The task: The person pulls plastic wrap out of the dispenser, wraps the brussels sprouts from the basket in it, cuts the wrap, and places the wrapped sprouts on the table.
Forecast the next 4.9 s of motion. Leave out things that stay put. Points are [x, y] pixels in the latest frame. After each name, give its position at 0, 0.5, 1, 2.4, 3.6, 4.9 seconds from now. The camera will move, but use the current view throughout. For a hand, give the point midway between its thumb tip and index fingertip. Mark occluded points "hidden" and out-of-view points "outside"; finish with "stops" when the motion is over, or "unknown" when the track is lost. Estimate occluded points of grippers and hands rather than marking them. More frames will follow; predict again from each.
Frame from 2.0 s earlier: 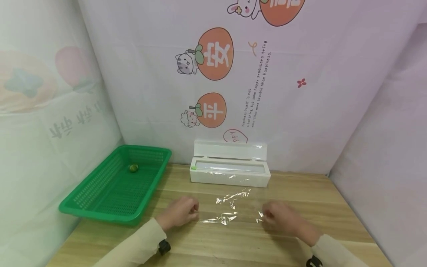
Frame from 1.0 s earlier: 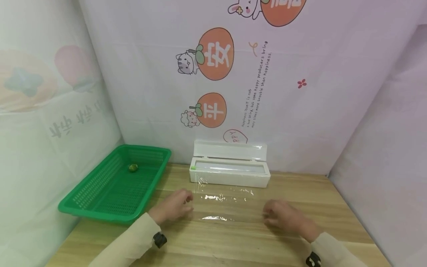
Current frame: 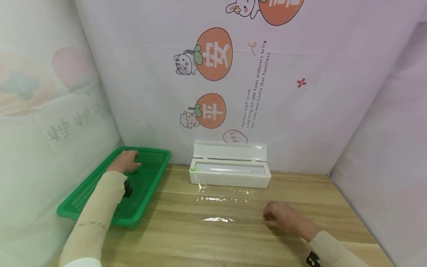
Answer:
green brussels sprout: hidden hidden [134, 170] [169, 156] [224, 196] [230, 206]
left hand: [144, 160] [138, 168] [136, 172] [174, 161] [229, 200] [219, 207]

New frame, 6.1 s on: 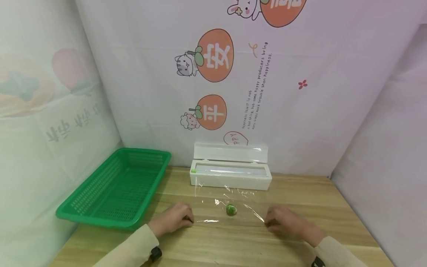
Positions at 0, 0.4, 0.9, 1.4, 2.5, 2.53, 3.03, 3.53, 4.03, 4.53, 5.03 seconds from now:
sheet of clear plastic wrap: [231, 208] [231, 207] [231, 206] [232, 202] stops
left hand: [197, 225] [198, 223] [198, 218] [198, 207] [202, 200] [202, 200] [201, 201] [200, 201] [203, 196] [228, 203] [233, 205]
right hand: [272, 229] [271, 226] [274, 220] [273, 210] [271, 206] [271, 206] [272, 207] [277, 205] [269, 196] [247, 204] [238, 206]

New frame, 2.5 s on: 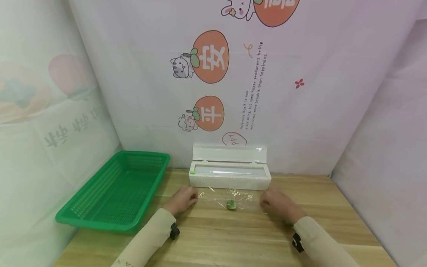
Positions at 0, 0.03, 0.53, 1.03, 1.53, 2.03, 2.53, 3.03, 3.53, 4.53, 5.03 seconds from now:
green brussels sprout: [231, 205] [231, 205] [231, 205] [231, 205] [231, 205] [231, 205] [230, 206] [230, 201] [230, 199] [232, 195] [231, 193]
left hand: [201, 201] [201, 201] [200, 202] [199, 202] [203, 197] [227, 204] [232, 206] [233, 203] [235, 199] [237, 197] [236, 194]
right hand: [271, 206] [271, 206] [271, 207] [276, 205] [268, 196] [246, 205] [237, 207] [236, 205] [235, 201] [236, 196] [234, 194]

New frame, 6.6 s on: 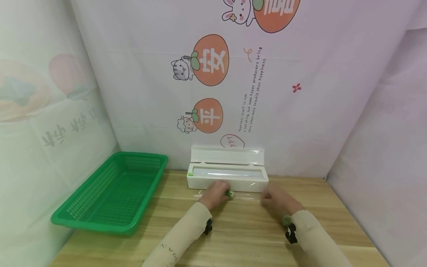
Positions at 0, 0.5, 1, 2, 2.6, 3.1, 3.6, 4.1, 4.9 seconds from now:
green slide cutter: [190, 174] [190, 174] [190, 174] [190, 174] [190, 174] [190, 174] [190, 174] [189, 173] [229, 174]
left hand: [232, 196] [232, 196] [233, 196] [208, 175] [199, 172] stops
right hand: [270, 204] [271, 201] [269, 199] [262, 183] [232, 177] [213, 172] [195, 172] [193, 177] [203, 175]

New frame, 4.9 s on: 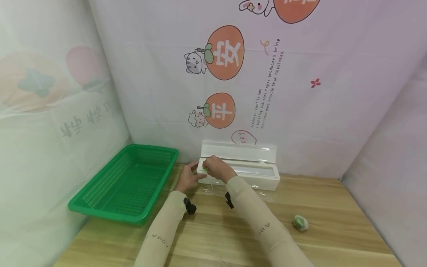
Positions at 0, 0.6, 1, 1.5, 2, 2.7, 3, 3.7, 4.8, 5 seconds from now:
green brussels sprout: [239, 193] [239, 193] [239, 193] [239, 193] [239, 192] [240, 190] [240, 194] [241, 197] [239, 210] [239, 210]
sheet of clear plastic wrap: [215, 191] [215, 191] [215, 191] [215, 191] [239, 192] [240, 190] [240, 193] [241, 196] [239, 207] [239, 208]
green slide cutter: [240, 171] [273, 173] [275, 175] stops
left hand: [208, 168] [208, 168] [206, 168] [223, 178] [239, 192] [244, 189] [244, 195] [245, 197] [244, 213] [245, 212]
right hand: [213, 171] [279, 175] [281, 177] [262, 185] [247, 194] [243, 189] [243, 194] [247, 199] [245, 213] [245, 212]

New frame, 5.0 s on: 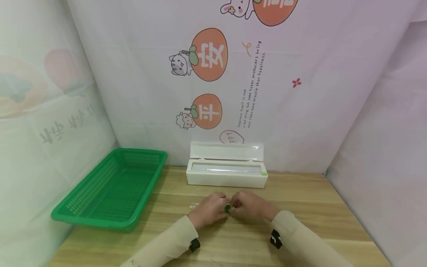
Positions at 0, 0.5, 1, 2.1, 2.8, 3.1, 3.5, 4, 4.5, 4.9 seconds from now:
green brussels sprout: [228, 208] [227, 205] [228, 201] [229, 197] [228, 201] [228, 201] [228, 198] [223, 193] [220, 191] [218, 189]
sheet of clear plastic wrap: [228, 206] [228, 204] [228, 201] [229, 197] [228, 201] [230, 201] [231, 198] [228, 194] [224, 191] [224, 189]
left hand: [234, 210] [232, 208] [232, 204] [233, 201] [229, 202] [231, 205] [231, 203] [228, 196] [224, 193] [224, 192]
right hand: [234, 210] [235, 204] [233, 206] [235, 200] [231, 206] [240, 198] [252, 195] [258, 192] [255, 190] [255, 187]

